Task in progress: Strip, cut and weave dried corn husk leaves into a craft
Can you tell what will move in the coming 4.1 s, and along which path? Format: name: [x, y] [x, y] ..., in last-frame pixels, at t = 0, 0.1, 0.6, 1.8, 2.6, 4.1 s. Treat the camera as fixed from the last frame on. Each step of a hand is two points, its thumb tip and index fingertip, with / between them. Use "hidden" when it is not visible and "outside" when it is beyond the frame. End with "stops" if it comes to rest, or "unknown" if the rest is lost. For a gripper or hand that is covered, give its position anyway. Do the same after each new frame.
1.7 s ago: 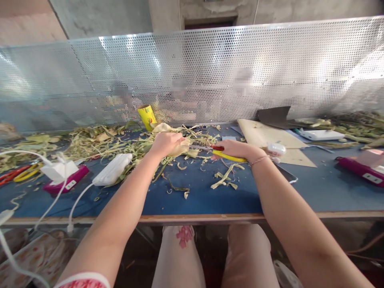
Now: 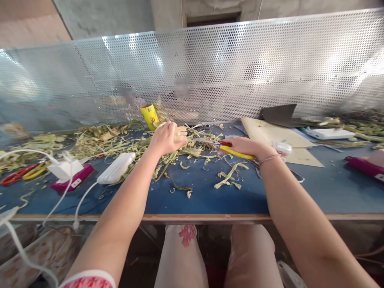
scissors with red and yellow handles: [223, 147] [223, 147] [222, 149] [220, 150] [211, 156] [213, 158]
pale dried corn husk leaf: [179, 138] [179, 138] [183, 139] [187, 141] [188, 131] [195, 140]
left hand: [185, 141]/[178, 129] [186, 143]/[179, 129] [190, 148]/[183, 133] [193, 152]/[187, 135] [197, 133]/[186, 125] [203, 137]/[192, 128]
right hand: [217, 154]/[225, 152] [217, 155]/[225, 153] [216, 157]/[224, 155] [217, 158]/[222, 158] [202, 147]/[204, 148] [210, 132]/[210, 141]

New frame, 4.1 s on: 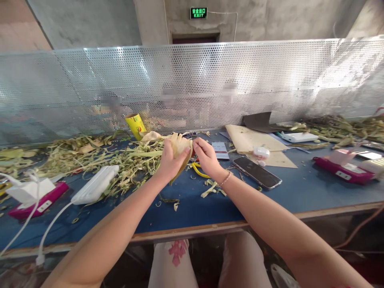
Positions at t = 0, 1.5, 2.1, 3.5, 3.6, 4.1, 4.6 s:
pale dried corn husk leaf: [180, 151] [185, 156] [186, 157] [182, 159] stops
left hand: [188, 148]/[178, 139] [188, 150]/[187, 151] [187, 148]/[185, 154] [182, 145]/[178, 143] [179, 143]/[178, 145] [175, 141]/[174, 148] [182, 145]/[179, 147]
right hand: [193, 144]/[194, 152] [191, 143]/[196, 153] [189, 145]/[194, 156] [184, 150]/[191, 152] [185, 150]/[191, 151] [187, 153]/[189, 151] [183, 154]/[187, 155]

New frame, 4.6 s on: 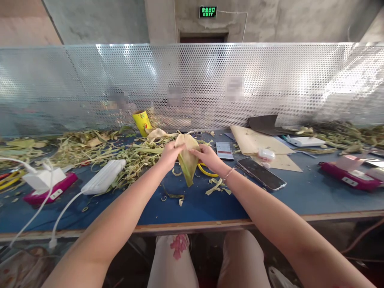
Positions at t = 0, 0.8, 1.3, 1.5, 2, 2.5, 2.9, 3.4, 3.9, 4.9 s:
pale dried corn husk leaf: [187, 157] [188, 158] [185, 156] [181, 155] [186, 149] [192, 152] [190, 157] [187, 155] [194, 154] [189, 149]
left hand: [189, 143]/[185, 144] [183, 145]/[185, 146] [176, 145]/[176, 146] [171, 141]/[174, 143] [184, 150]/[184, 145] [189, 146]/[189, 150] [183, 143]/[183, 148] [180, 141]/[179, 148] [190, 145]/[187, 154] [180, 138]/[182, 146]
right hand: [190, 151]/[192, 152] [195, 144]/[200, 153] [196, 141]/[197, 148] [194, 142]/[194, 146] [184, 153]/[190, 151] [194, 145]/[196, 149] [191, 148]/[197, 153] [188, 151]/[188, 149] [191, 146]/[192, 149] [188, 151]/[191, 151]

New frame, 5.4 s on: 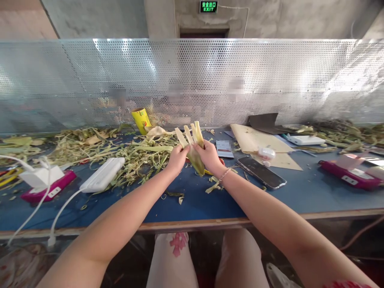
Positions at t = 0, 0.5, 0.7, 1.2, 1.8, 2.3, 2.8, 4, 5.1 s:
scissors with red and yellow handles: [206, 169] [206, 169] [206, 169] [206, 169] [206, 169] [206, 169] [206, 169] [199, 162] [192, 156]
pale dried corn husk leaf: [193, 148] [191, 146] [189, 146] [187, 146] [182, 145] [184, 145] [186, 144] [164, 140] [161, 139]
right hand: [194, 144]/[195, 148] [192, 147]/[194, 148] [191, 148]/[194, 150] [188, 150]/[193, 146] [190, 155]/[186, 148] [194, 152]/[191, 150] [192, 148]/[196, 151] [205, 165]/[206, 162] [189, 160]/[197, 155]

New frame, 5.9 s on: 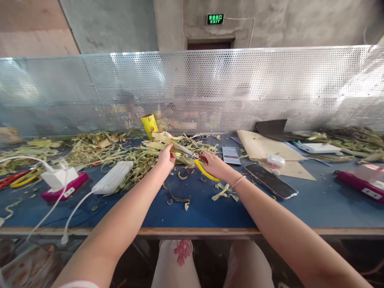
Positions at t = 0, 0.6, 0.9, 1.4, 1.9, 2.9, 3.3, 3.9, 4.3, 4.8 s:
scissors with red and yellow handles: [199, 162] [198, 161] [200, 162] [215, 169] stops
pale dried corn husk leaf: [170, 145] [170, 145] [168, 147] [174, 142] [188, 146] [194, 152] [193, 152] [187, 145] [182, 145] [181, 145]
thin strip of corn husk: hidden hidden hidden hidden hidden [216, 144] [258, 126] hidden hidden hidden
left hand: [172, 143]/[170, 145] [171, 144]/[168, 145] [170, 144]/[167, 146] [181, 145]/[179, 147] [195, 151]/[192, 150] [200, 159]/[198, 158] [199, 159]/[197, 158] [195, 151]/[191, 153] [192, 149]/[188, 152] [190, 149]/[186, 152]
right hand: [195, 164]/[203, 163] [194, 164]/[204, 166] [197, 164]/[206, 164] [200, 154]/[202, 152] [196, 156]/[201, 160] [228, 139]/[228, 143] [248, 133]/[247, 136] [192, 161]/[199, 164] [198, 161]/[197, 161] [197, 158]/[197, 161]

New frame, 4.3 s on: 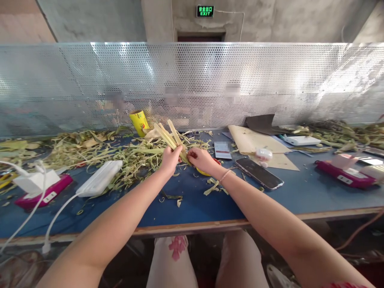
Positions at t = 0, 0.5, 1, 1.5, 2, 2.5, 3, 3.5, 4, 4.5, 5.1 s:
pale dried corn husk leaf: [173, 142] [172, 142] [169, 143] [174, 139] [175, 139] [172, 143] [165, 145] [185, 147] [192, 146] stops
left hand: [183, 146]/[179, 149] [181, 146]/[178, 149] [179, 147]/[175, 149] [182, 146]/[179, 149] [183, 147]/[179, 149] [180, 146]/[176, 148] [169, 143]/[166, 144] [196, 154]/[190, 148] [186, 156]/[186, 146] [196, 153]/[188, 147] [191, 160]/[192, 150]
right hand: [190, 158]/[189, 158] [188, 155]/[188, 158] [189, 156]/[189, 160] [189, 159]/[188, 159] [188, 156]/[187, 159] [190, 156]/[188, 160] [199, 152]/[200, 157] [191, 148]/[190, 148] [196, 144]/[199, 148] [194, 147]/[196, 149] [192, 153]/[192, 153]

